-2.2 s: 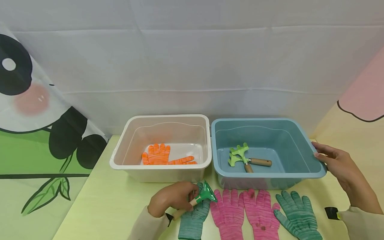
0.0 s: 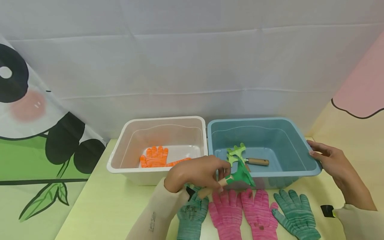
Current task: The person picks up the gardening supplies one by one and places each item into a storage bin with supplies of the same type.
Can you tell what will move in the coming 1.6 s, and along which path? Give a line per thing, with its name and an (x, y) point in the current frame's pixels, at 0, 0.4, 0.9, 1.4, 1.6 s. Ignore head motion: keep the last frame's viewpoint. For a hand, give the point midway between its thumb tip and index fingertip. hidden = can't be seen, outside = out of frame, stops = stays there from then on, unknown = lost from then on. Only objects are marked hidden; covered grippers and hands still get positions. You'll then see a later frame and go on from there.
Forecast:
dark green hand rake with wooden handle: (230, 179) (233, 161) (235, 146) (239, 145) (243, 146)
left hand: (218, 185) (221, 169) (226, 153) (231, 150) (234, 151)

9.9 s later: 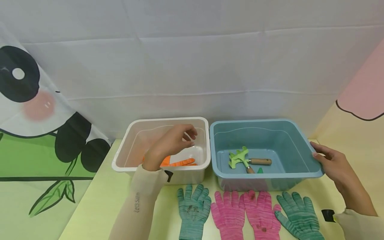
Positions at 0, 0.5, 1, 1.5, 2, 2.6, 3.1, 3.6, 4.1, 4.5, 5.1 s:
left hand: (190, 141) (175, 142) (157, 143) (142, 144) (129, 140) (120, 138) (119, 140) (119, 144) stops

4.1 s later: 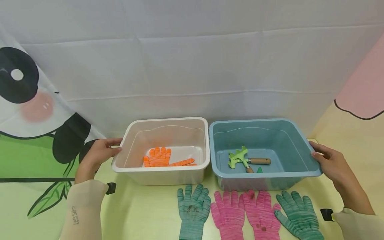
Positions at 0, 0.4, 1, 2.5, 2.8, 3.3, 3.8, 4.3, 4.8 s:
right hand: (306, 147) (306, 146) (306, 146) (314, 175) (311, 180) (306, 192) (301, 195) (299, 199) (298, 202)

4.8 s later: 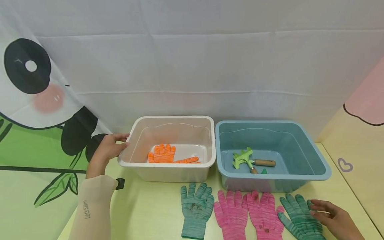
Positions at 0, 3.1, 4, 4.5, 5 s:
teal striped gardening glove: (304, 219) (302, 222) (299, 224) (295, 223) (287, 221)
right hand: (302, 205) (301, 216) (288, 216) (285, 215) (281, 213)

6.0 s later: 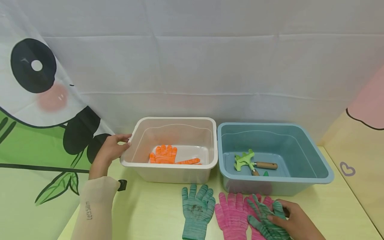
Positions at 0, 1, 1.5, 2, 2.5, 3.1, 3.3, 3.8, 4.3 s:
teal striped gardening glove: (269, 221) (260, 220) (253, 221) (243, 220) (236, 218) (232, 213) (231, 211) (223, 193) (214, 164)
right hand: (266, 214) (252, 213) (246, 214) (237, 213) (231, 208) (222, 202) (221, 200) (217, 183) (212, 156)

